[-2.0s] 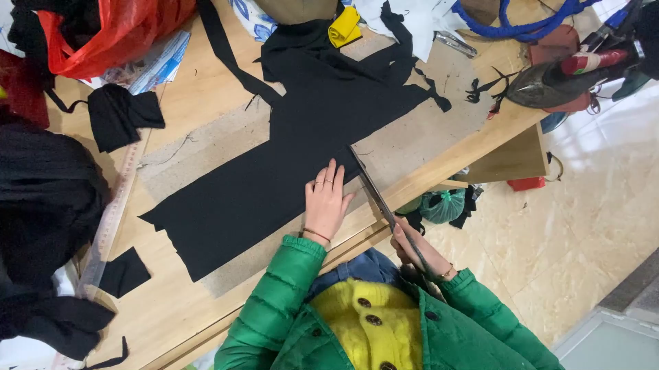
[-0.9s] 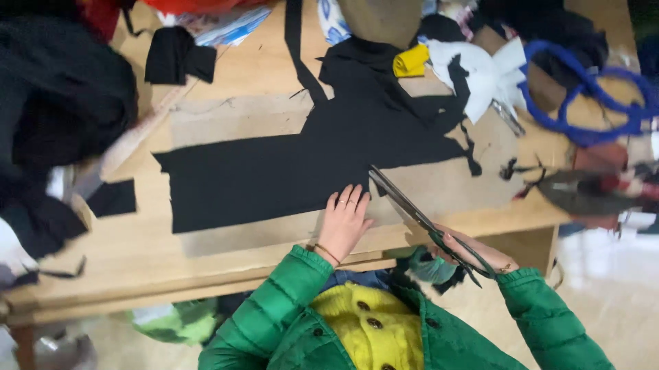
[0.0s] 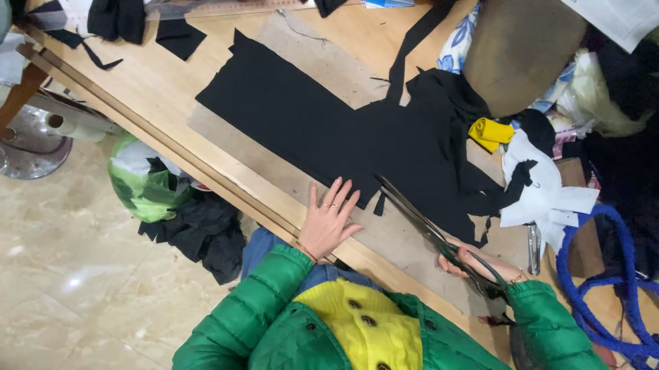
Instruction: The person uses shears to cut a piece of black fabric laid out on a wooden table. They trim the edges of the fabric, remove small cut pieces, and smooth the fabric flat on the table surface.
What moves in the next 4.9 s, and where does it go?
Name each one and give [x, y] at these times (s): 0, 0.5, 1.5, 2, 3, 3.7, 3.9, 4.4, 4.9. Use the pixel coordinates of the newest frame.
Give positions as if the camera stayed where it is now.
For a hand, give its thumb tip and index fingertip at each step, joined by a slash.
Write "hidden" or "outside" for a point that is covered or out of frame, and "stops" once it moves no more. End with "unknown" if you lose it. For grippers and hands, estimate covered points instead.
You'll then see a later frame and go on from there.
large tailor's shears: [441, 243] [445, 232] [442, 222] [428, 212] [411, 201] [398, 192] [392, 188] [384, 183] [370, 176]
right hand: [457, 240]/[431, 259] [452, 230]/[430, 224] [456, 230]/[439, 224] [437, 217]/[425, 210] [412, 203]/[404, 207] [396, 195]/[396, 200] [390, 192]/[389, 198] [377, 187]/[379, 197] [364, 177]/[367, 190]

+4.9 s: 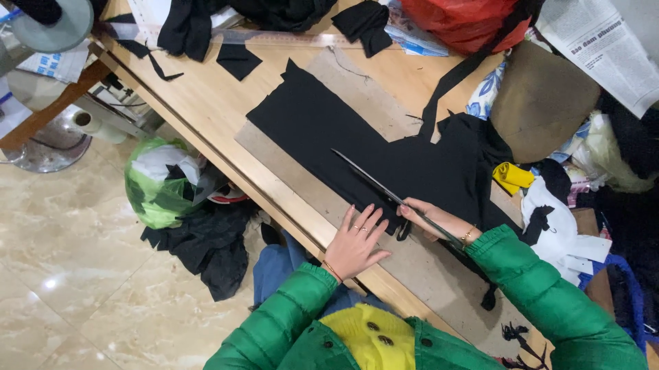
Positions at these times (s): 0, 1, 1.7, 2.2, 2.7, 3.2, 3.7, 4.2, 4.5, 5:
large tailor's shears: [404, 205] [386, 200] [356, 247] [244, 234] [229, 184] [245, 183] [259, 193] [257, 191] [285, 216] [398, 282]
left hand: [393, 255]/[389, 222] [391, 254]/[386, 221] [325, 226]/[331, 212] [279, 185]/[284, 163] [281, 182]/[291, 159] [280, 182]/[292, 156] [279, 181]/[291, 155] [280, 181]/[291, 155] [280, 181]/[291, 154] [335, 207]/[351, 200]
right hand: [400, 205]/[398, 217] [385, 198]/[394, 215] [399, 267]/[376, 250] [286, 269]/[274, 254] [264, 214]/[253, 216] [269, 213]/[261, 213] [277, 217]/[269, 213] [279, 220]/[261, 220] [296, 252]/[288, 238] [385, 300]/[375, 285]

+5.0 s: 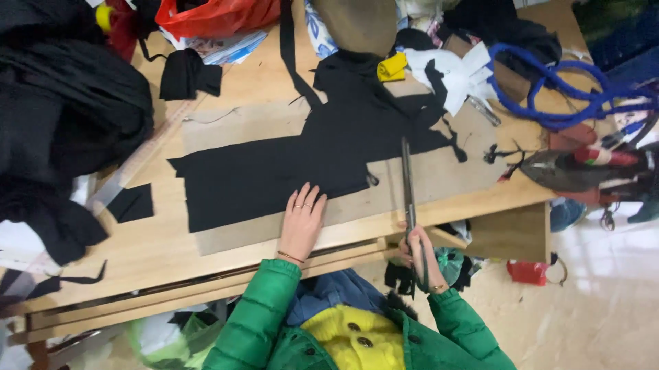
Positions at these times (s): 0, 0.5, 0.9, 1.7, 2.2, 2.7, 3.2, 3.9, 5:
large tailor's shears: [411, 214] [483, 125] [476, 123] [463, 120] stops
large irregular black fabric piece: [319, 152] [319, 152] [319, 152] [319, 152] [327, 145] [333, 140] [326, 144] [315, 66] [318, 157]
rectangular black fabric cutout: hidden [323, 186] [248, 130] [178, 75] stops
left hand: [320, 212]/[324, 196] [318, 186]/[322, 174] [231, 131]/[228, 117] [258, 200]/[252, 195] [270, 188]/[272, 181] [239, 179]/[239, 176] [237, 205]/[228, 191] [157, 67]/[163, 45] [210, 232]/[212, 224]
right hand: [414, 227]/[398, 225] [476, 141]/[471, 151] [468, 143]/[475, 145] [461, 150]/[483, 132] [441, 155]/[447, 142] [418, 150]/[416, 147] [404, 167]/[401, 157] [434, 25]/[437, 18] [402, 194]/[397, 192]

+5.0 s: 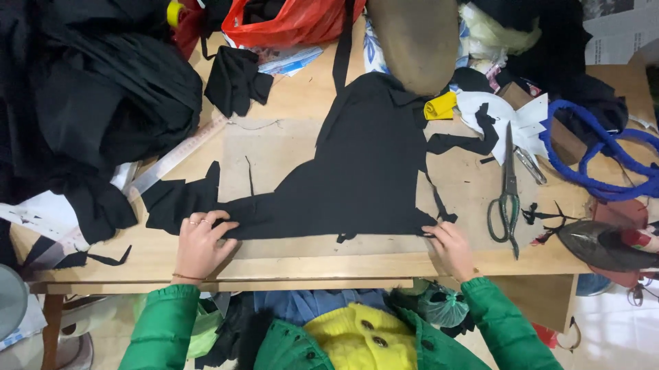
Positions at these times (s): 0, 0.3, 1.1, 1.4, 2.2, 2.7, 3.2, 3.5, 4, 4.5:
large irregular black fabric piece: [350, 180] [353, 171] [356, 161] stops
left hand: [232, 235]/[236, 228] [235, 208]/[232, 204] [244, 190]/[234, 186] [243, 190]/[232, 186] [245, 188]/[234, 183] [270, 180]/[265, 177] [295, 187]/[290, 178] [352, 226]/[344, 194] [356, 230]/[351, 197] [308, 217]/[288, 189]
right hand: [428, 235]/[423, 232] [429, 208]/[427, 206] [409, 196]/[407, 191] [371, 204]/[378, 205] [414, 172]/[415, 167] [411, 177]/[417, 178] [413, 168]/[417, 168] [433, 162]/[431, 148] [425, 179]/[432, 175] [424, 181]/[419, 173]

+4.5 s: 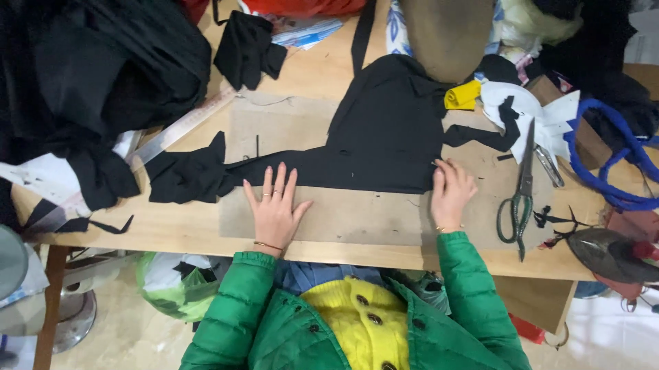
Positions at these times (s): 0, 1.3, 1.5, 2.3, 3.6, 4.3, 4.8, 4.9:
small black fabric strip: hidden hidden hidden hidden hidden [87, 161] [289, 219] [317, 246]
left hand: [315, 201]/[297, 171] [336, 213]/[330, 180] [315, 212]/[301, 179] [253, 169]/[265, 161] [257, 200]/[250, 180] [88, 152]/[72, 156] [276, 195]/[279, 195] [320, 214]/[325, 213]
right hand: [438, 174]/[434, 164] [406, 211]/[425, 187] [407, 211]/[429, 187] [387, 211]/[403, 184] [407, 209]/[422, 182] [377, 201]/[383, 169] [355, 218]/[350, 181] [347, 219]/[337, 184]

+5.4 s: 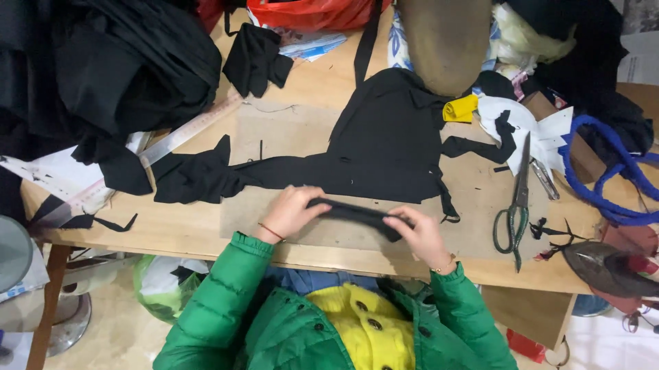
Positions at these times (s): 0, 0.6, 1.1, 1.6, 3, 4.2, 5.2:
folded black fabric scrap: [278, 70] [278, 70] [278, 70] [278, 70] [278, 70] [250, 59] [248, 54]
small black fabric strip: [358, 217] [378, 235] [400, 237] [385, 241] [380, 241] [378, 239] [357, 252]
left hand: [326, 212]/[325, 208] [258, 107]/[248, 94] [217, 36]/[222, 34] [272, 92]/[256, 83] [349, 106]/[336, 113] [240, 2]/[240, 20] [159, 173]/[144, 172]
right hand: [385, 223]/[385, 216] [405, 229]/[405, 236] [437, 220]/[421, 226] [407, 215]/[395, 225] [398, 218]/[389, 226] [395, 217]/[387, 224] [374, 238]/[367, 244]

